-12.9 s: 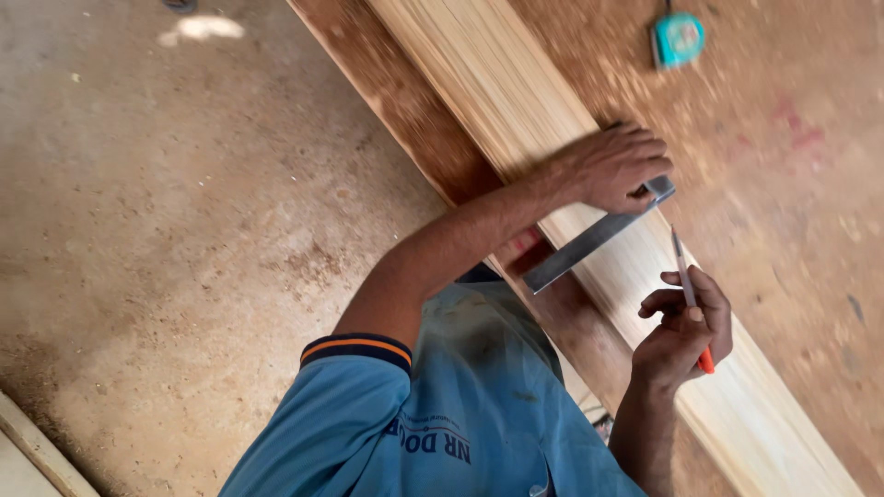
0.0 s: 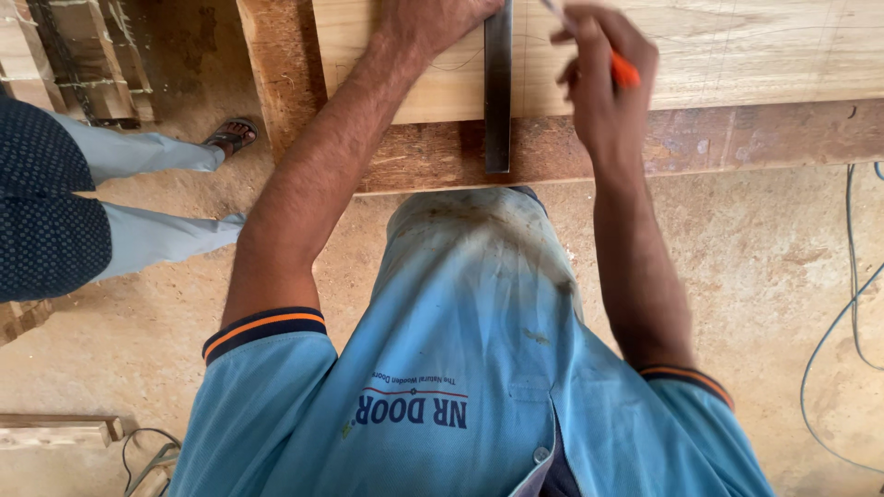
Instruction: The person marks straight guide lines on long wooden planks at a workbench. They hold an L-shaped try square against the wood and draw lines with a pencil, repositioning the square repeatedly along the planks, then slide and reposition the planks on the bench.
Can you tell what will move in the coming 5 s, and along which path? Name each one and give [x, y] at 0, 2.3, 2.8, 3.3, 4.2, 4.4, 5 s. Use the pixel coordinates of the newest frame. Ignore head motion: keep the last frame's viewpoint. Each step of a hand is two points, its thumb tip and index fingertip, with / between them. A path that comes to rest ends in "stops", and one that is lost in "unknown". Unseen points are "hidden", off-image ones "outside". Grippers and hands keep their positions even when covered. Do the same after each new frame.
metal try square: hidden hidden hidden [430, 74] [465, 17] [459, 19] [443, 37]
orange-capped pen: [597, 44] [540, 8] [554, 160] outside [247, 79] [245, 129] [323, 118]
right hand: [588, 24]/[563, 19] outside/[502, 15] [540, 153]/[529, 145] [498, 1]/[499, 26] outside outside outside

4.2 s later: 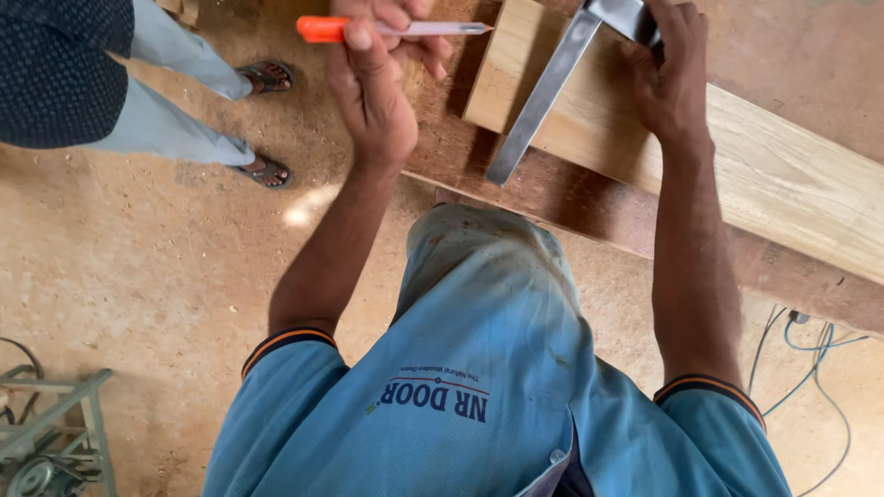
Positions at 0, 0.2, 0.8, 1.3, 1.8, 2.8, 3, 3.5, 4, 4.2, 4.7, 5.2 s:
metal try square: [559, 69] [550, 68] [530, 76] [529, 77] [518, 81] [673, 126] [685, 156] [745, 173] [803, 187] [843, 214] [614, 144] [569, 135]
orange-capped pen: [392, 29] [368, 71] [433, 95] [514, 55] [480, 114] [509, 46] [470, 34] outside outside outside [455, 31] [434, 43]
long pale wooden plank: [725, 155] [725, 155] [725, 155] [725, 155] [725, 155] [677, 150] [677, 134] [661, 150] [657, 150] [658, 156] [672, 158] [638, 149]
left hand: [359, 41]/[403, 33] [353, 79]/[378, 66] [447, 101]/[450, 67] [529, 59]/[529, 27] [497, 114]/[496, 105] [465, 145]/[540, 19] [444, 146]/[508, 10] outside outside outside/[397, 9] [461, 46]/[454, 40] [451, 48]/[465, 32]
right hand: [626, 41]/outside [627, 37]/outside [604, 24]/[605, 19] [599, 23]/[600, 23] [589, 33]/[591, 33] [742, 125]/[754, 97] [755, 170]/[769, 143] [798, 214]/[829, 190] [869, 229]/outside outside [707, 127]/[713, 104] [636, 102]/[653, 65]

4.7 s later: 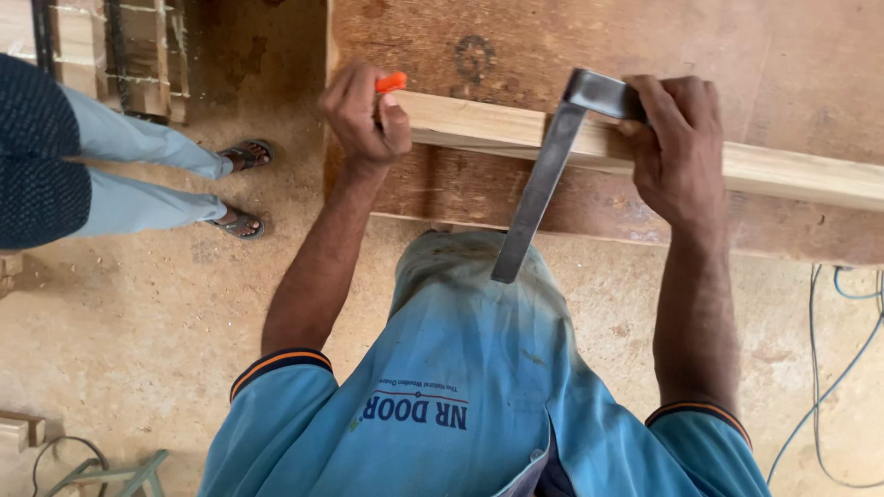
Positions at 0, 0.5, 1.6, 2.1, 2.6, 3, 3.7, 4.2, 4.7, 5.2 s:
metal try square: [555, 145] [511, 147] [494, 154] [551, 166] [541, 171] [530, 171] [529, 169] [634, 172] [794, 309] [850, 378]
orange-capped pen: [387, 86] [354, 105] [447, 191] [435, 235] [454, 232] [476, 190] [455, 241] [530, 261] [788, 324] outside
long pale wooden plank: [615, 145] [584, 140] stops
left hand: [391, 97]/[392, 91] [366, 107]/[379, 90] [471, 191]/[464, 170] [455, 238]/[449, 219] [474, 240]/[468, 216] [494, 197]/[492, 168] [478, 242]/[474, 235] [556, 274]/[547, 269] [805, 337]/[783, 329] outside
right hand: [633, 111]/[634, 89] [559, 105]/[566, 70] [549, 110]/[552, 75] [612, 122]/[619, 94] [595, 128]/[606, 100] [580, 124]/[590, 98] [587, 121]/[595, 97] [703, 152]/[725, 132] [859, 318]/[872, 304] outside

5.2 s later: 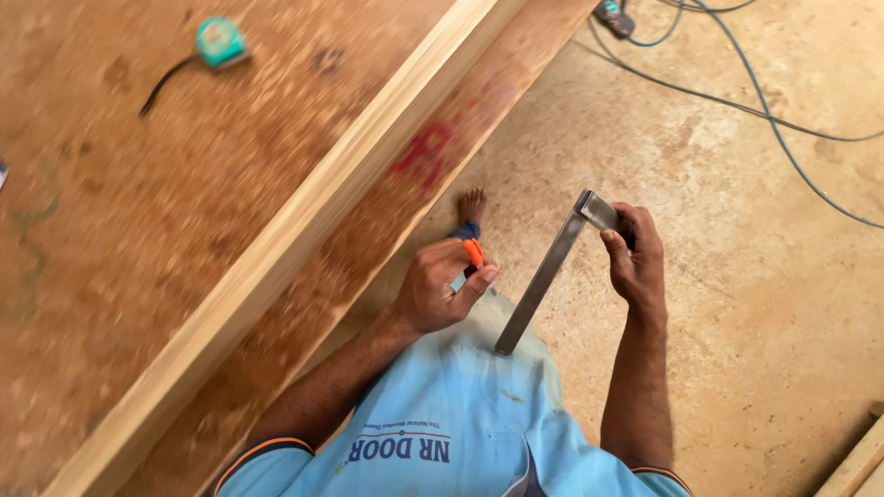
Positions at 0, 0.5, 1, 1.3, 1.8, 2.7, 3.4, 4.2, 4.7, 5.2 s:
metal try square: [555, 255] [705, 63] outside outside outside outside outside outside outside outside
orange-capped pen: [479, 264] [661, 15] outside outside outside outside outside outside outside outside
left hand: [495, 267]/[486, 271] [681, 18]/[661, 32] outside outside outside outside outside outside outside outside
right hand: [602, 225]/[609, 207] [765, 22]/[777, 2] outside outside outside outside outside outside outside outside

